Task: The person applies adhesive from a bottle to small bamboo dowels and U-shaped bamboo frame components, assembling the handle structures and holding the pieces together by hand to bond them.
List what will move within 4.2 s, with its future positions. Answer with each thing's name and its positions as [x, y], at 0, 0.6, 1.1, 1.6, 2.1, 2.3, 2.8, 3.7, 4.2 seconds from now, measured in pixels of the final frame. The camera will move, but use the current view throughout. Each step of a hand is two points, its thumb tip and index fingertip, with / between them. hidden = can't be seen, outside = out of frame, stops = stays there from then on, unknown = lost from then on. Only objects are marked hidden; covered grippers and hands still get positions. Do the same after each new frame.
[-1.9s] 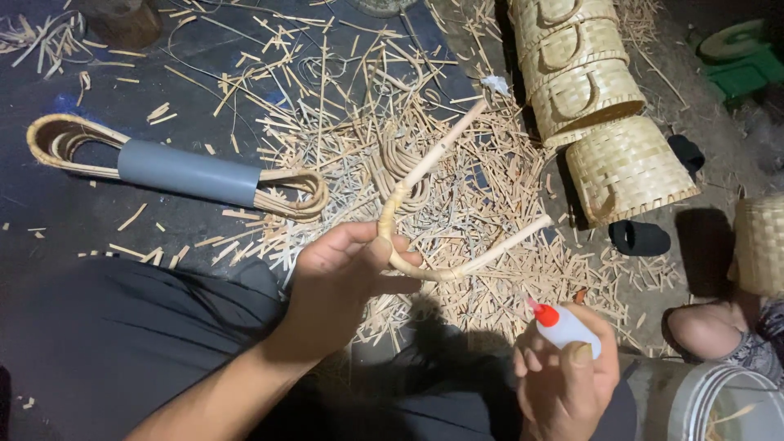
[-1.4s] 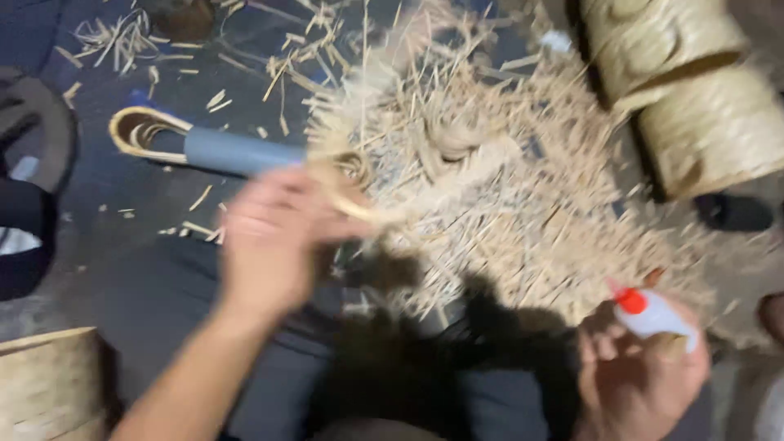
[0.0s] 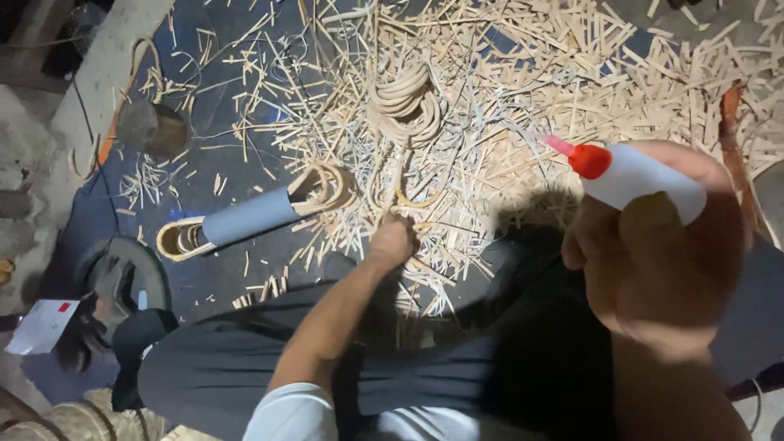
white glue bottle with red nozzle: [637, 180] [696, 184] [631, 228] [582, 265] [569, 265] [564, 267] [565, 268] [562, 261] [558, 263]
U-shaped bamboo handle with orange wrapping: [394, 211] [344, 194] [385, 198] [423, 232] [424, 235] [428, 235] stops
left hand: [418, 235]/[410, 223] [351, 193]/[336, 182] [384, 211]/[389, 190] [432, 248]/[424, 229] [430, 255]/[424, 240] [434, 257]/[425, 240] [437, 259]/[428, 241] [436, 265]/[433, 247] [435, 264]/[429, 249]
right hand: [651, 199]/[592, 191] [728, 211]/[678, 193] [635, 247]/[620, 212] [565, 266]/[577, 236] [545, 270]/[580, 236] [538, 275]/[579, 236] [538, 276]/[578, 239] [544, 265]/[575, 231] [540, 266]/[570, 231]

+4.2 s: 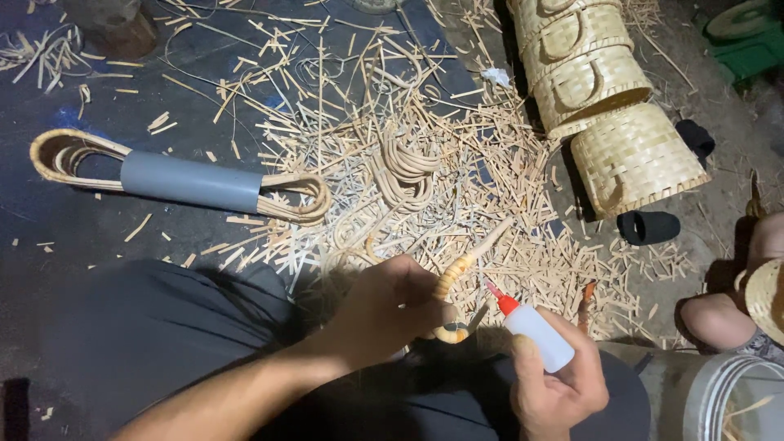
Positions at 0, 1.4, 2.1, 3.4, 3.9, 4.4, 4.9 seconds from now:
white glue bottle with red nozzle: [537, 336] [557, 339] [554, 338] [557, 331] [557, 312] [565, 312] [576, 301]
U-shaped bamboo handle with orange wrapping: [442, 290] [438, 285] [396, 237] [397, 239] outside hidden hidden
U-shaped bamboo handle with pale wrapping: hidden hidden hidden hidden hidden [367, 273] [367, 257]
left hand: [447, 312]/[432, 298] [438, 305]/[432, 291] [398, 250]/[395, 235] [396, 251]/[398, 233] outside outside [330, 277]/[319, 272]
right hand: [524, 335]/[548, 315] [550, 342]/[563, 318] [548, 341]/[559, 314] [550, 335]/[557, 312] [565, 331]/[559, 312] [565, 330]/[548, 322] [593, 312]/[563, 292]

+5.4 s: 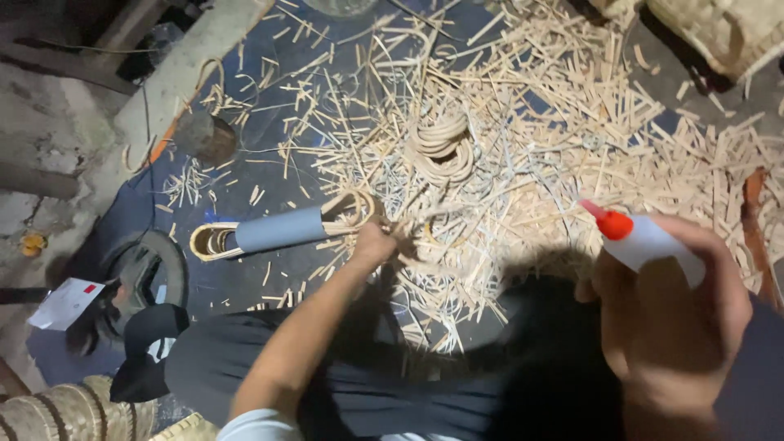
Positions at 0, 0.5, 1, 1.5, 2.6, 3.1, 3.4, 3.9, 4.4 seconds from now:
white glue bottle with red nozzle: [649, 246] [619, 273] [595, 323] [574, 316] [572, 324] [597, 322] [588, 318] [589, 321] [582, 324]
U-shaped bamboo handle with pale wrapping: [399, 238] [278, 283] [320, 303] [329, 298] [353, 294] [344, 300] [326, 301] [323, 302] [316, 303]
left hand: [403, 235]/[388, 227] [402, 250]/[400, 228] [430, 295]/[430, 272] [424, 303]/[422, 282] [433, 308]/[433, 282] [427, 304]/[427, 283] [418, 299]/[409, 285] stops
right hand: [632, 266]/[633, 239] [617, 288]/[608, 259] [571, 326]/[604, 294] [550, 316]/[587, 286] [547, 325]/[585, 294] [574, 324]/[600, 292] [569, 321]/[592, 290] [569, 323]/[595, 292] [559, 327]/[590, 299]

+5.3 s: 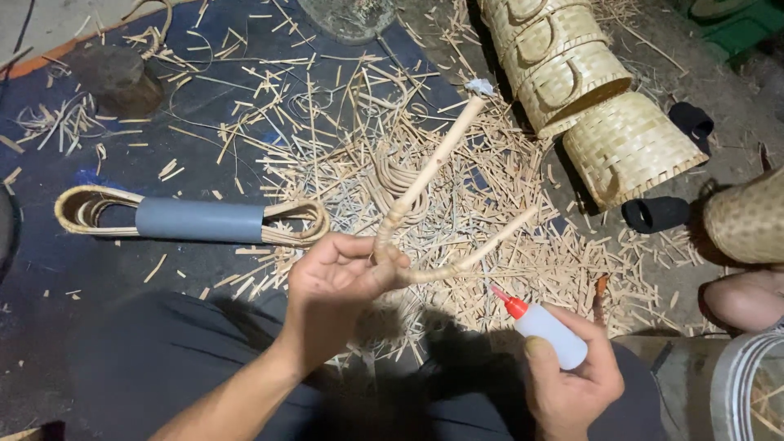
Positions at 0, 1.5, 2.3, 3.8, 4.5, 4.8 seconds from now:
white glue bottle with red nozzle: [549, 334] [556, 330] [582, 315] [573, 328] [540, 348] [543, 347]
U-shaped bamboo handle with pale wrapping: [388, 255] [352, 269] hidden hidden hidden hidden
U-shaped bamboo handle with pale wrapping: hidden hidden hidden [383, 276] [437, 304] [439, 308]
left hand: [384, 267]/[381, 253] [343, 272]/[339, 255] [76, 361]/[73, 359] [380, 274]/[383, 262] [434, 309]/[436, 310] [437, 316]/[438, 308]
right hand: [534, 337]/[553, 313] [557, 336]/[555, 309] [557, 334]/[557, 321] [585, 340]/[562, 319] [525, 350]/[542, 328] [527, 349]/[544, 328]

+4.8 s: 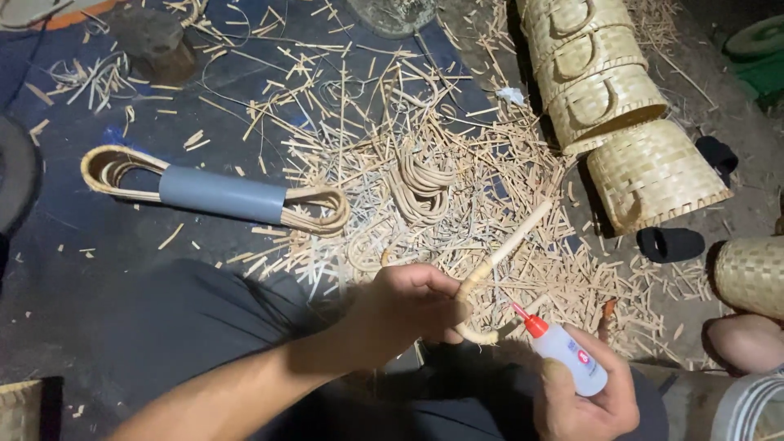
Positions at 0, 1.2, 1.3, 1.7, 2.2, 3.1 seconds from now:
white glue bottle with red nozzle: [567, 358] [619, 376] [618, 373] [612, 367] [591, 365] [605, 355]
U-shaped bamboo handle with pale wrapping: [462, 304] [426, 294] [422, 294] [414, 293] [404, 299] [415, 299]
left hand: [460, 311]/[461, 305] [432, 283]/[442, 254] [430, 277]/[443, 253] [428, 265]/[431, 268] [421, 263]/[427, 266] [426, 274]/[437, 264]
right hand: [550, 358]/[570, 339] [621, 390]/[605, 349] [630, 392]/[605, 350] [623, 378]/[575, 360] [595, 375]/[554, 354] [626, 365]/[582, 341]

